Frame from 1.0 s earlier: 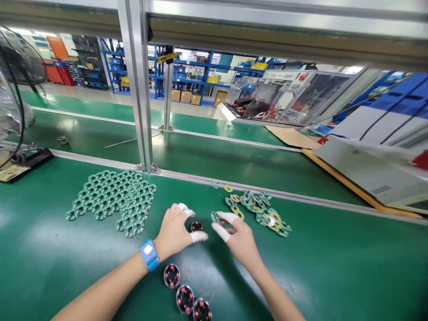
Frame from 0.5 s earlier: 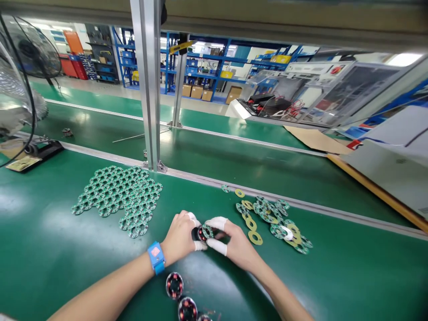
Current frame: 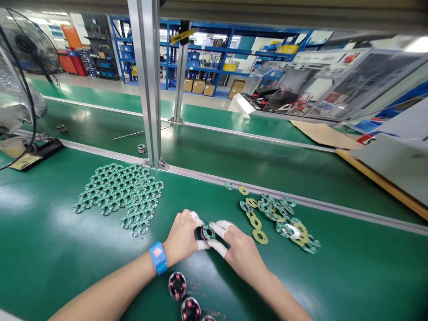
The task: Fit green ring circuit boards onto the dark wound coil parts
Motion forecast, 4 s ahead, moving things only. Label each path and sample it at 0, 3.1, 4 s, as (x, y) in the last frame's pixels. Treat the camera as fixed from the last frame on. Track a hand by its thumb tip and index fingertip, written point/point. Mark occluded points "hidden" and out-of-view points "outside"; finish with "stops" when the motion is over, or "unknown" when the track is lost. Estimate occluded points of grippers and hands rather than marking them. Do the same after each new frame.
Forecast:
dark wound coil: (203, 234) (198, 159) (111, 150)
dark wound coil: (209, 319) hidden (193, 222)
green ring circuit board: (208, 232) (198, 156) (110, 147)
left hand: (213, 242)/(204, 231) (200, 180)/(202, 168) (197, 237)/(204, 220)

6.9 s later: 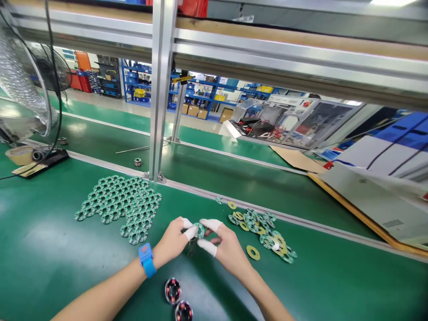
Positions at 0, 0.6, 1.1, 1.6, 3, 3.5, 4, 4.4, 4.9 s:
dark wound coil: (193, 234) (189, 233) (187, 233) (187, 233) (198, 233) (197, 235) (188, 175) (131, 164) (131, 164)
dark wound coil: (184, 313) (184, 313) (184, 313) (184, 313) (184, 313) (192, 283) (199, 260) (203, 245) (199, 249)
green ring circuit board: (199, 230) (196, 229) (191, 230) (191, 231) (197, 232) (198, 234) (188, 173) (131, 161) (131, 161)
left hand: (197, 228)/(194, 240) (195, 245)/(189, 232) (197, 240)/(189, 233) (197, 241)/(188, 234) (194, 252)/(194, 247) (199, 237)/(197, 222) (194, 193)/(193, 178) (186, 255)/(200, 234) (188, 253)/(198, 226)
right hand: (201, 239)/(197, 223) (199, 236)/(194, 228) (197, 238)/(192, 226) (195, 237)/(192, 226) (197, 239)/(190, 230) (201, 306)/(196, 307) unknown

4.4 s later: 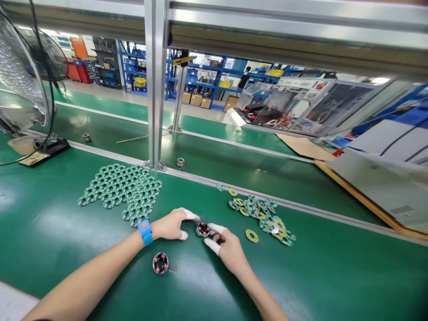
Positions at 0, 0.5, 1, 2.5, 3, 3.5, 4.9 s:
dark wound coil: (203, 229) (199, 232) (193, 232) hidden hidden (195, 226) (195, 225)
green ring circuit board: hidden hidden hidden hidden hidden (211, 221) (199, 223)
left hand: (186, 238)/(200, 219) (188, 236)/(198, 211) (197, 245)/(206, 225) unknown
right hand: (208, 239)/(206, 226) (209, 236)/(205, 224) (201, 239)/(193, 232) unknown

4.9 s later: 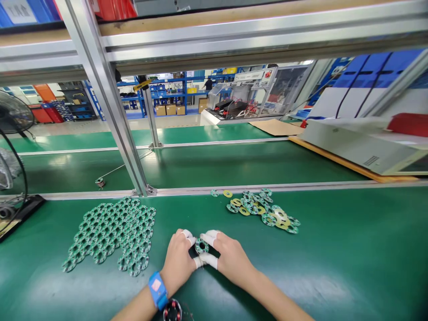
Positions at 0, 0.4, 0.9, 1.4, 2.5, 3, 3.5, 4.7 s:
dark wound coil: (199, 249) (199, 244) (200, 245) (205, 254) (223, 249) (211, 213) (118, 182) (118, 182)
dark wound coil: (172, 311) (172, 311) (172, 311) (172, 311) (172, 311) (185, 288) (195, 268) (204, 250)
green ring circuit board: (201, 246) (202, 241) (204, 243) (210, 253) (224, 247) (213, 211) (118, 180) (118, 180)
left hand: (206, 253)/(198, 249) (206, 253)/(197, 250) (203, 251)/(198, 250) (204, 254)/(198, 248) (197, 256)/(200, 262) (197, 218)/(198, 209) (183, 210)/(184, 194) (204, 260)/(207, 238)

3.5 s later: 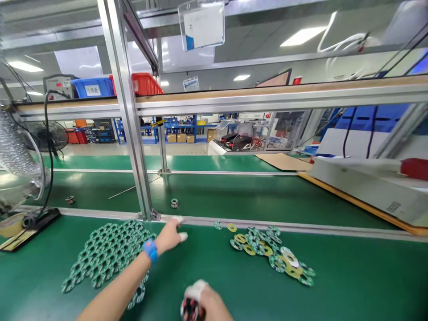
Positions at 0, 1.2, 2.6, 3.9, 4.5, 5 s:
dark wound coil: (191, 309) (201, 288) (204, 287) (201, 284) (197, 282) (198, 282)
green ring circuit board: hidden hidden (230, 240) (219, 264) (202, 277) (202, 278)
left hand: (184, 240)/(186, 223) (202, 302)/(206, 276) (200, 301)/(205, 275) (210, 309)/(199, 281) (207, 296)/(199, 286) (208, 293)/(199, 286)
right hand: (196, 307)/(190, 289) (239, 251)/(229, 236) (229, 253)/(223, 243) (218, 277)/(214, 265) (204, 295)/(197, 278) (206, 291)/(201, 278)

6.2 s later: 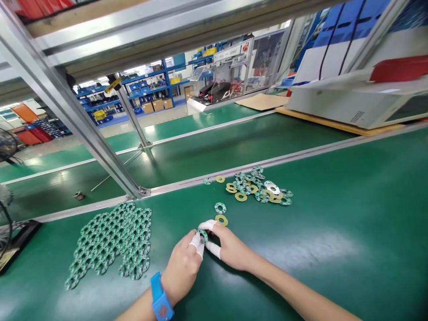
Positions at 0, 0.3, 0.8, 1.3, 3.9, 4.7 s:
dark wound coil: (203, 238) (200, 237) (164, 174) (157, 182) hidden hidden
green ring circuit board: (203, 235) (202, 234) (164, 172) (156, 180) hidden hidden
left hand: (196, 251)/(203, 247) (198, 252)/(205, 243) (170, 172)/(168, 170) (205, 221)/(205, 203) outside outside
right hand: (208, 244)/(197, 232) (210, 234)/(202, 223) (217, 221)/(210, 213) (238, 268)/(225, 260) outside unknown

